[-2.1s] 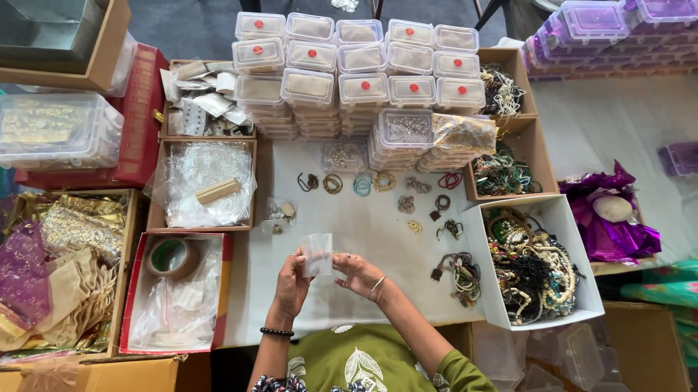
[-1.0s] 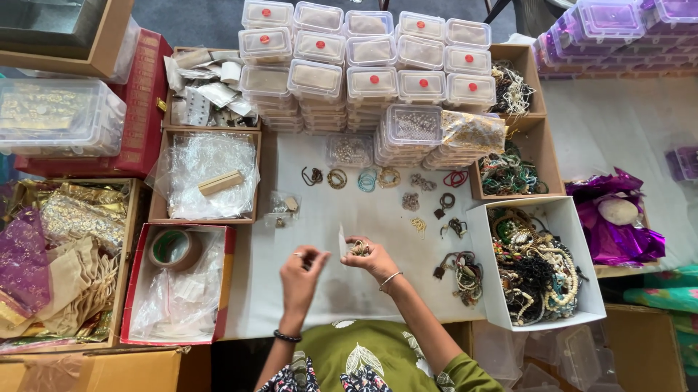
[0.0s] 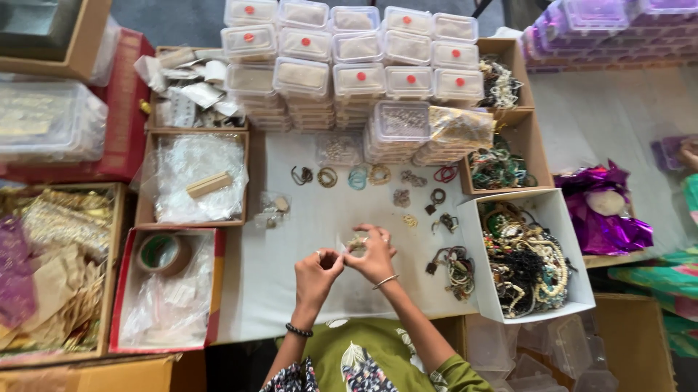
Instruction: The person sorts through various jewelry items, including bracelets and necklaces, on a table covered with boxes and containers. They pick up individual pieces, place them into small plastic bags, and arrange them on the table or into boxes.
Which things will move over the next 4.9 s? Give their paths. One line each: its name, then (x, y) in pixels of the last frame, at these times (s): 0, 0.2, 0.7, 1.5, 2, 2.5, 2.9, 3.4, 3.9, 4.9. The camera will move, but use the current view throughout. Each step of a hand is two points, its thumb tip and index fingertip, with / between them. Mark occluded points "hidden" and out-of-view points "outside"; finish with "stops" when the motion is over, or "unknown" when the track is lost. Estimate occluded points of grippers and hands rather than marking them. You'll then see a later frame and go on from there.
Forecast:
small clear zip bag: (342, 248) (350, 251) (355, 254) (344, 254) (342, 252) (347, 252) (350, 248) (349, 246) (345, 257) (272, 233)
green and cream bead bracelet: (357, 245) (353, 245) (361, 249) (374, 247) (359, 248) (354, 252) (351, 254) (353, 257) (348, 262) (273, 239)
left hand: (340, 256)/(337, 255) (350, 263)/(346, 261) (351, 281)/(358, 240) (358, 267)/(340, 237) (361, 262)/(337, 235) (359, 262)/(339, 236) (355, 260)/(347, 243) (336, 246)/(334, 231) (335, 256)/(330, 246) (285, 252)/(277, 242)
right hand: (345, 257)/(352, 253) (343, 258)/(347, 250) (342, 261)/(351, 242) (367, 256)/(373, 250) (352, 249)/(356, 241) (353, 248)/(357, 236) (361, 249)/(362, 236) (364, 246)/(367, 239) (354, 259)/(355, 248) (358, 193)/(363, 189)

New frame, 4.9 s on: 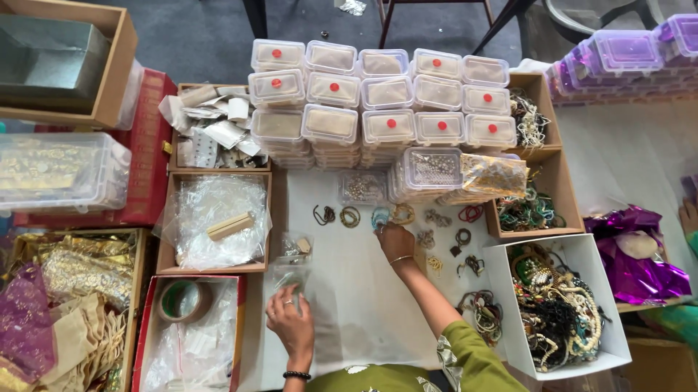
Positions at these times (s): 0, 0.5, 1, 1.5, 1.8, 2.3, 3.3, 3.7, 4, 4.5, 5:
turquoise bead bracelet: (381, 219) (365, 272) (366, 292) (363, 309) (366, 316) (355, 310) hidden hidden (349, 313) (383, 300) (389, 296)
small clear zip bag: hidden hidden hidden hidden hidden hidden (214, 287) (207, 291) (286, 295) (362, 291) (358, 289)
left hand: (302, 298)/(293, 287) (361, 289)/(348, 263) (351, 292)/(346, 279) (357, 303)/(359, 285) (372, 315)/(362, 290) (359, 310)/(344, 280) (227, 294)/(217, 292) (209, 303)/(204, 298) (284, 310)/(295, 306) (345, 303)/(336, 299) (357, 299)/(356, 295)
right hand: (375, 232)/(380, 227) (372, 268)/(375, 270) (387, 286)/(381, 286) (374, 306)/(373, 296) (371, 313)/(366, 296) (361, 309)/(358, 291) (383, 299)/(374, 295) (364, 305)/(355, 305) (343, 314)/(334, 302) (361, 305)/(365, 304) (370, 298)/(370, 299)

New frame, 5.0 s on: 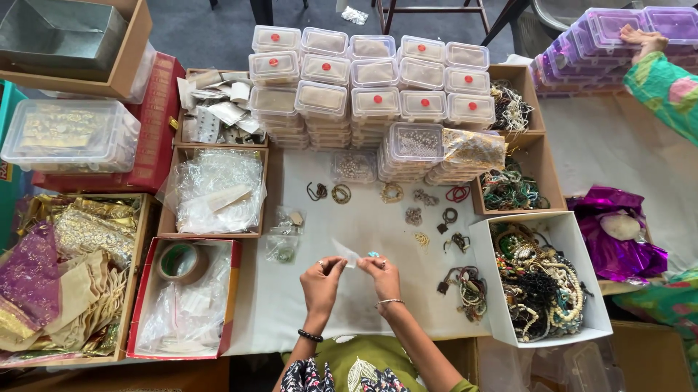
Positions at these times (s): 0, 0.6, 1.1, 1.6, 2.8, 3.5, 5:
turquoise bead bracelet: (373, 255) (377, 254) (377, 260) (381, 254) hidden hidden (276, 268)
small clear zip bag: (346, 254) (359, 253) (363, 269) (353, 268) (355, 268) (349, 275) (276, 259)
left hand: (344, 261)/(344, 258) (359, 273)/(357, 265) (363, 288)/(370, 255) (367, 279)/(352, 253) (361, 274)/(356, 254) (352, 279)/(337, 243) unknown
right hand: (358, 263)/(358, 266) (359, 265)/(369, 268) (367, 265)/(371, 268) (376, 261)/(374, 241) (353, 269)/(351, 246) (349, 292)/(343, 283) (370, 299)/(371, 297)

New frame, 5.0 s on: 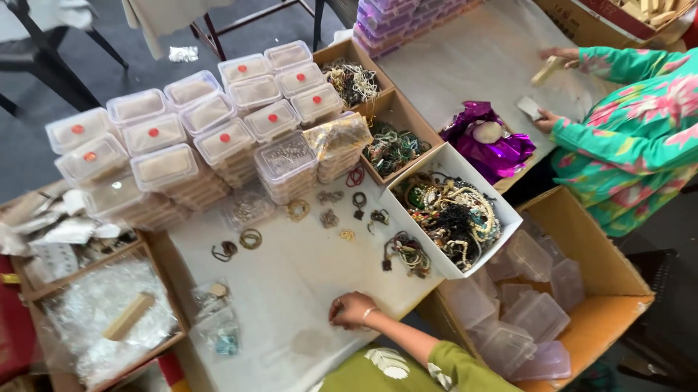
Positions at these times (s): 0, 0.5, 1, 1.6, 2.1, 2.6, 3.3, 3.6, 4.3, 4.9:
mauve bead bracelet: (329, 219) (329, 219) (324, 234) (308, 312) (330, 307) (338, 291) (337, 305) (341, 314) (341, 317) (316, 322)
right hand: (333, 322)/(333, 318) (325, 327)/(323, 324) (322, 248)/(318, 236) (310, 300)/(305, 294) (328, 284)/(322, 287) (327, 275)/(323, 275) (326, 290)/(333, 296) (330, 300)/(333, 311) (330, 308)/(338, 315) (302, 300)/(293, 311)

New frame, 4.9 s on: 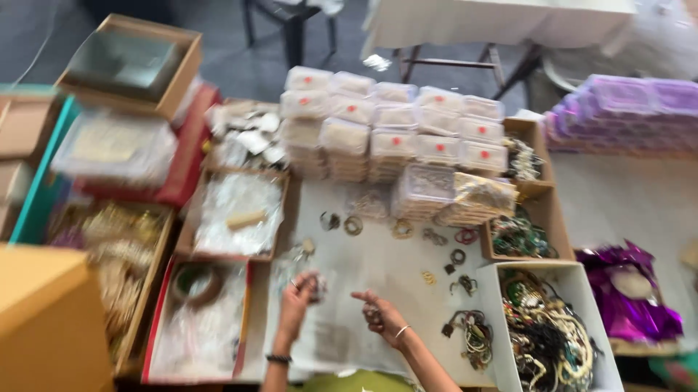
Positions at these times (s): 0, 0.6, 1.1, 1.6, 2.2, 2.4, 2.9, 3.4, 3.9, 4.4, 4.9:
mauve bead bracelet: (372, 316) hidden hidden hidden hidden (384, 298) hidden hidden hidden (394, 310) (397, 292)
small clear zip bag: (314, 287) (366, 307) (363, 306) (362, 309) (369, 294) (376, 302) (372, 295) (378, 300) (382, 310) (387, 311) (379, 307)
left hand: (313, 281)/(318, 273) (363, 303)/(359, 299) (358, 304)/(355, 302) (359, 303)/(360, 300) (368, 297)/(368, 297) (376, 306)/(374, 303) (360, 298)/(359, 291) (366, 299)/(364, 294) (389, 330)/(391, 292) (392, 330)/(400, 298) (392, 315)/(380, 288)
right hand: (370, 292)/(355, 295) (368, 305)/(372, 308) (366, 310)/(369, 310) (361, 315)/(367, 309) (376, 299)/(381, 305) (373, 303)/(378, 299) (379, 295)/(378, 296) (389, 298)/(387, 298) (386, 305)/(383, 305) (385, 312)/(384, 304) (402, 293)/(397, 287)

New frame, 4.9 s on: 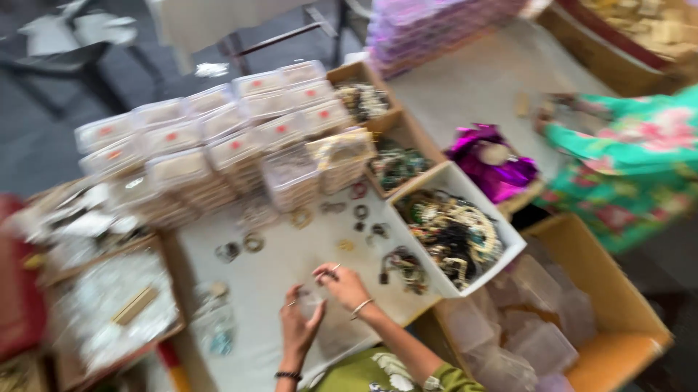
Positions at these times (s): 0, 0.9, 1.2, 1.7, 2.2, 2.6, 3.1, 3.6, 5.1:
mauve bead bracelet: (321, 279) (297, 292) (297, 298) (298, 298) (299, 298) (218, 350) (219, 346) (219, 346) hidden
small clear zip bag: (309, 303) (302, 295) (301, 295) (306, 287) (297, 293) (214, 342) (222, 346) stops
grey bead bracelet: (333, 207) (333, 207) (333, 207) (333, 207) (333, 207) (333, 207) (333, 207) (317, 227) hidden
left hand: (324, 302)/(301, 285) (319, 294)/(290, 283) (316, 292)/(288, 283) (295, 290)/(297, 286) (280, 296)/(281, 290) (216, 352)/(210, 351) (272, 307)/(268, 303) (240, 308)/(242, 302) (259, 336)/(250, 321)
right hand: (324, 278)/(318, 274) (305, 292)/(297, 286) (308, 307)/(304, 292) (306, 287)/(306, 276) (301, 284)/(306, 270) (340, 266)/(338, 263) (341, 222)/(336, 214) (321, 229)/(318, 225) (279, 320)/(280, 316)

